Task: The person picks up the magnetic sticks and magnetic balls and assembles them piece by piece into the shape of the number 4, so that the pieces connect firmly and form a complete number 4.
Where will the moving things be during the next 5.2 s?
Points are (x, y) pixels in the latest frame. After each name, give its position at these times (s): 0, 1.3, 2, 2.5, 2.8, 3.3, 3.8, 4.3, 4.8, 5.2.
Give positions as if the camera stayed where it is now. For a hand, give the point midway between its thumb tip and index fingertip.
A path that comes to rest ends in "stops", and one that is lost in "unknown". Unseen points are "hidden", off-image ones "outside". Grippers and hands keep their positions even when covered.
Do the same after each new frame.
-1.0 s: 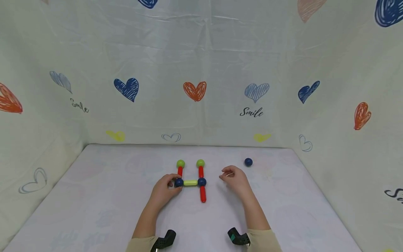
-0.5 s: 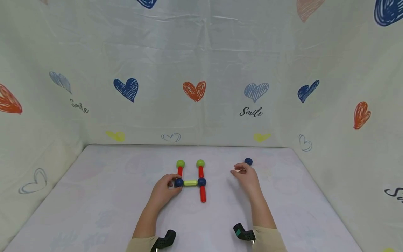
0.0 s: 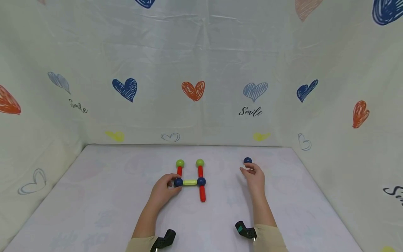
dark blue magnetic ball: (247, 161) (248, 162) (248, 161) (248, 162) (247, 163) (241, 166) (231, 170) (222, 178) (217, 188) (214, 196)
left hand: (178, 184) (178, 185) (178, 185) (178, 184) (177, 182) (178, 179) (188, 185) (194, 188) (196, 190) (198, 191)
right hand: (242, 168) (248, 161) (247, 161) (247, 162) (246, 163) (238, 166) (229, 171) (219, 179) (213, 189) (211, 197)

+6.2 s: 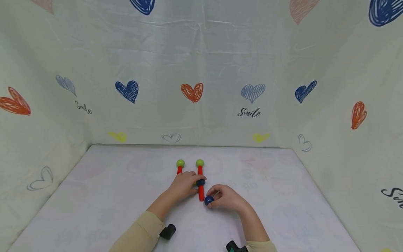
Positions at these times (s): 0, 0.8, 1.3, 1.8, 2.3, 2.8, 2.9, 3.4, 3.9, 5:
left hand: (200, 188) (199, 185) (200, 184) (200, 184) (200, 184) (197, 185) (195, 183) (187, 181) (181, 181) (177, 183)
right hand: (205, 203) (204, 208) (204, 208) (204, 207) (203, 208) (202, 208) (202, 208) (202, 207) (199, 197) (198, 186)

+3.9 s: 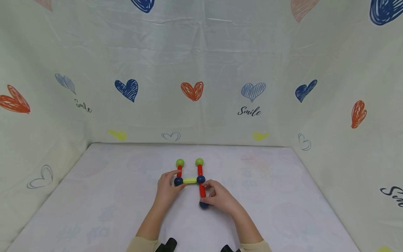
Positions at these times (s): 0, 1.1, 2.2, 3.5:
left hand: (181, 180) (177, 182) (177, 182) (168, 172)
right hand: (199, 195) (198, 184) (198, 185) (215, 175)

